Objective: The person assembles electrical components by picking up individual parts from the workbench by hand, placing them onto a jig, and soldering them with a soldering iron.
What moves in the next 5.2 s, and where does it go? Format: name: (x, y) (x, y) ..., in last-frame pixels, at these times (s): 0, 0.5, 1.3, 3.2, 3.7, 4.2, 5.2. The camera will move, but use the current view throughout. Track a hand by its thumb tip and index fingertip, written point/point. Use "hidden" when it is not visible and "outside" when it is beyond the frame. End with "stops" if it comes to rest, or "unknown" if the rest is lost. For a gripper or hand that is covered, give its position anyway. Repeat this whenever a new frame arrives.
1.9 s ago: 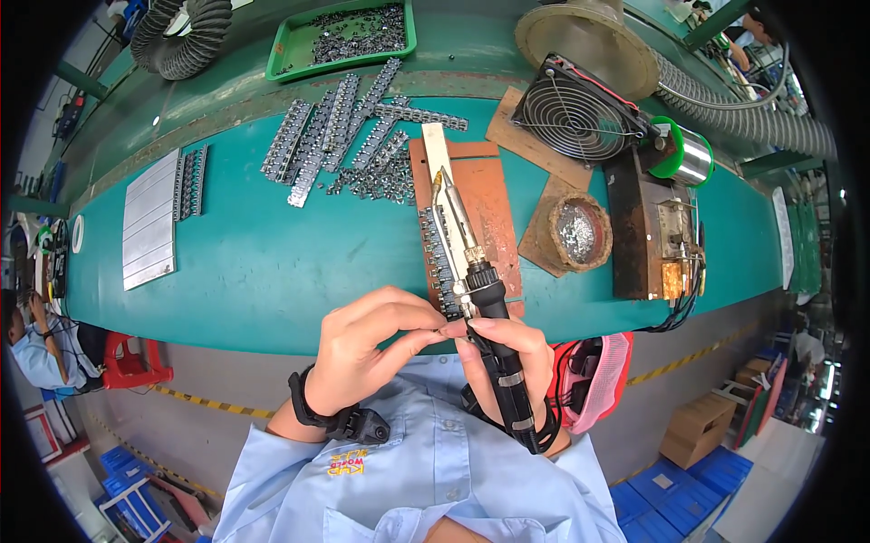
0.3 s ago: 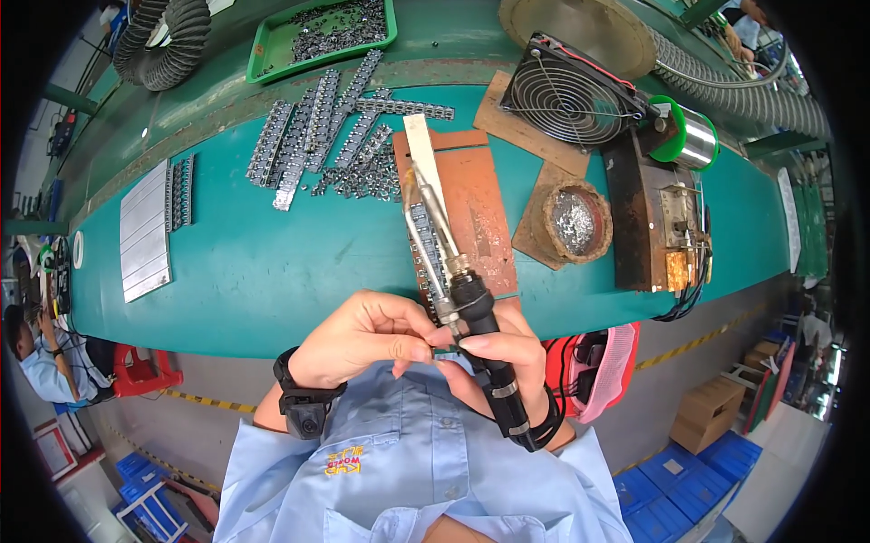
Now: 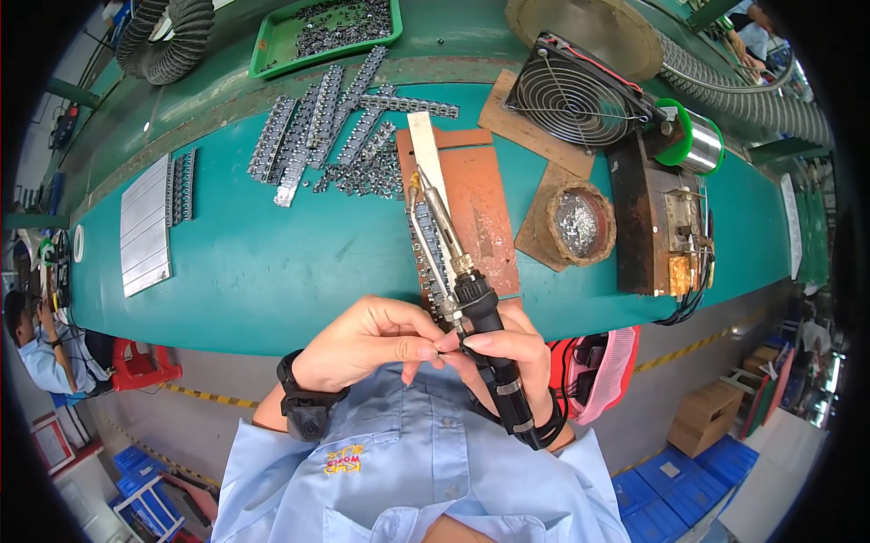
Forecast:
black soldering iron: (478, 304) (495, 297) (532, 274) (522, 372) (520, 372) (594, 311) (549, 276)
tiny metal component: (443, 349) (429, 331) (429, 300) (433, 298) (431, 298) (433, 298) hidden
left hand: (433, 348)/(443, 345) (420, 336)/(424, 333) (419, 303)/(424, 304) (424, 300)/(431, 308) (424, 300)/(428, 308) (424, 300)/(427, 308) (344, 203)/(341, 190)
right hand: (443, 358)/(474, 337) (458, 350)/(487, 324) (507, 314)/(530, 292) (517, 413)/(534, 363) (520, 416)/(536, 362) (574, 336)/(609, 317) (533, 311)/(569, 290)

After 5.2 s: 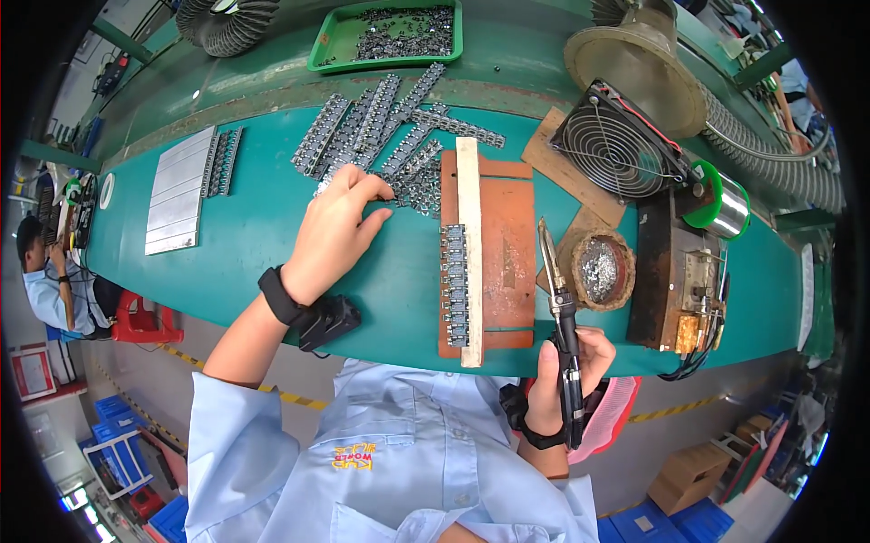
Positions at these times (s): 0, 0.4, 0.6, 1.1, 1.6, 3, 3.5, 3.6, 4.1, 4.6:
black soldering iron: (564, 315) (562, 315) (562, 314) (564, 313) (564, 313) (522, 404) (523, 406) (523, 406) (521, 408) (608, 358)
tiny metal component: hidden (394, 228) (419, 310) (443, 330) (445, 329) stops
left hand: (381, 210)/(381, 197) (388, 237)/(390, 229) (406, 310)/(410, 305) (433, 326)/(435, 311) (438, 328)/(440, 302) (445, 325)/(443, 308) unknown
right hand: (543, 346)/(580, 332) (542, 345)/(577, 332) (542, 343)/(575, 330) (541, 345)/(577, 331) (541, 346)/(578, 332) (512, 442)/(540, 412) (515, 441)/(540, 413) (516, 442)/(542, 414) (517, 443)/(544, 416) (588, 380)/(614, 370)

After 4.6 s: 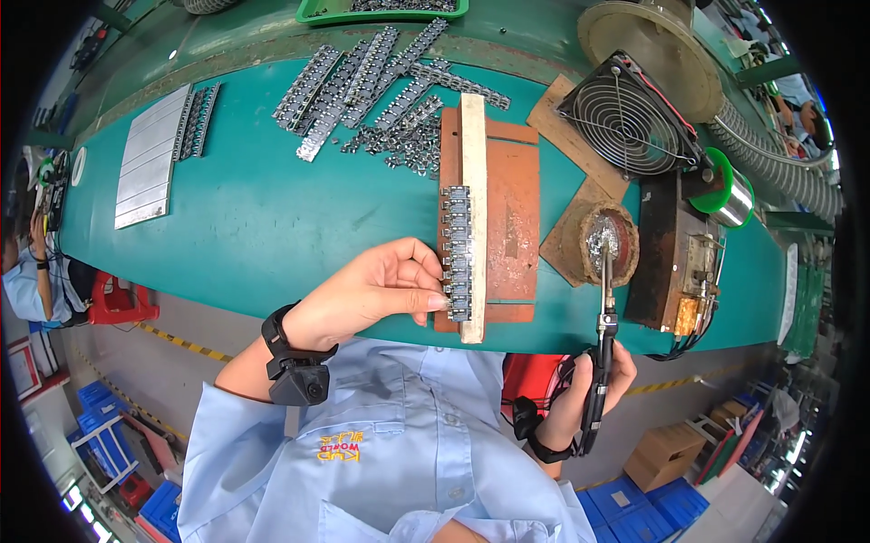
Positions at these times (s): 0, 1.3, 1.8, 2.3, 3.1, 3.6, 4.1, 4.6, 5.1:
black soldering iron: (606, 335) (574, 297) (575, 295) (576, 294) (576, 294) (577, 294) (579, 323) (528, 395) (515, 393)
tiny metal component: hidden (392, 211) (422, 312) (443, 316) stops
left hand: (439, 298)/(438, 280) (382, 219)/(380, 204) (408, 318)/(409, 311) (431, 313)/(431, 288) stops
right hand: (586, 358)/(612, 348) (552, 324)/(584, 306) stops

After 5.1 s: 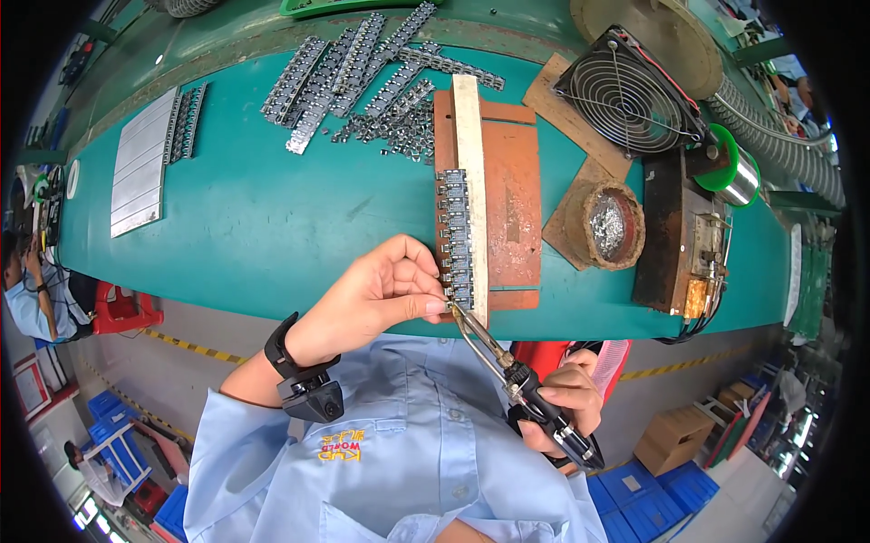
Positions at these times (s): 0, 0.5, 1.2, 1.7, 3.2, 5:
black soldering iron: (523, 383) (523, 384) (522, 388) (531, 387) (546, 362) (520, 367)
left hand: (438, 305)/(432, 275) (440, 303)/(432, 274) (439, 303)/(430, 276) (440, 303)/(430, 276) (438, 274)/(439, 287) unknown
right hand: (511, 419)/(547, 390) (510, 420)/(545, 392) (511, 426)/(544, 396) (527, 423)/(559, 389) (533, 397)/(567, 365) (510, 409)/(542, 376)

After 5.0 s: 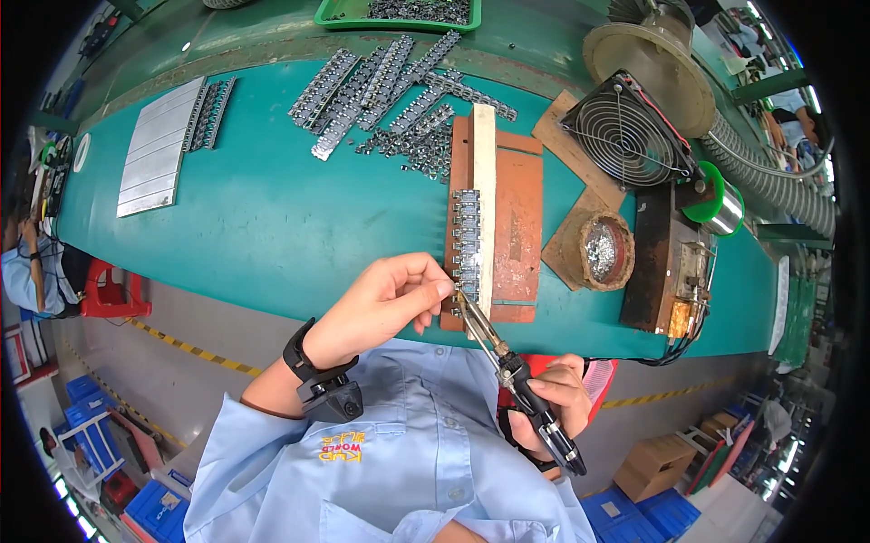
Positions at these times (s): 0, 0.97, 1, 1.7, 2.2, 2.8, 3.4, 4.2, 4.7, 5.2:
black soldering iron: (515, 375) (515, 376) (516, 376) (609, 346) (573, 278) (567, 279) (561, 282) stops
circuit board strip with switches: (466, 252) (466, 252) (466, 252) (466, 252) (466, 252) (473, 254) (489, 238) (487, 209) (439, 198) (194, 117)
right hand: (505, 414)/(535, 384) (505, 415)/(535, 384) (505, 415)/(535, 384) (590, 360)/(614, 349) (558, 305)/(585, 284) (547, 307)/(575, 289) (541, 310)/(573, 291) (537, 305)/(569, 291) (547, 307)/(570, 289) (545, 307)/(570, 289)

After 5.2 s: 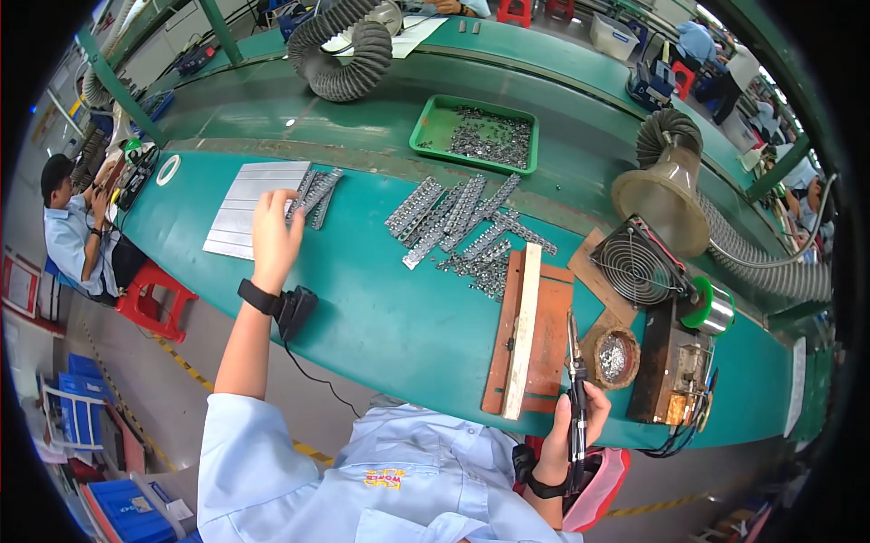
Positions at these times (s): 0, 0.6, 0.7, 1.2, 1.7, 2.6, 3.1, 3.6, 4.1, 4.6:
black soldering iron: (578, 383) (574, 385) (572, 379) (573, 384) (573, 381) (564, 374) (555, 358) (559, 363) (567, 372) (566, 375)
circuit board strip with switches: (411, 205) (418, 204) (411, 204) (494, 332) (510, 353) stops
left hand: (305, 204)/(300, 191) (426, 212)/(415, 201) (420, 207)/(411, 198) (488, 329)/(486, 320) (503, 353)/(501, 338) (508, 341)/(498, 336) (525, 324)/(499, 335) (518, 374)/(497, 383) (465, 282)/(463, 276) (495, 312)/(496, 309)
right hand: (565, 400)/(586, 386) (562, 401)/(584, 387) (556, 401)/(580, 387) (555, 404)/(582, 391) (555, 401)/(583, 389) (536, 397)/(568, 383) (504, 390)/(541, 371) (506, 396)/(544, 376) (518, 403)/(552, 391) (524, 402)/(552, 391)

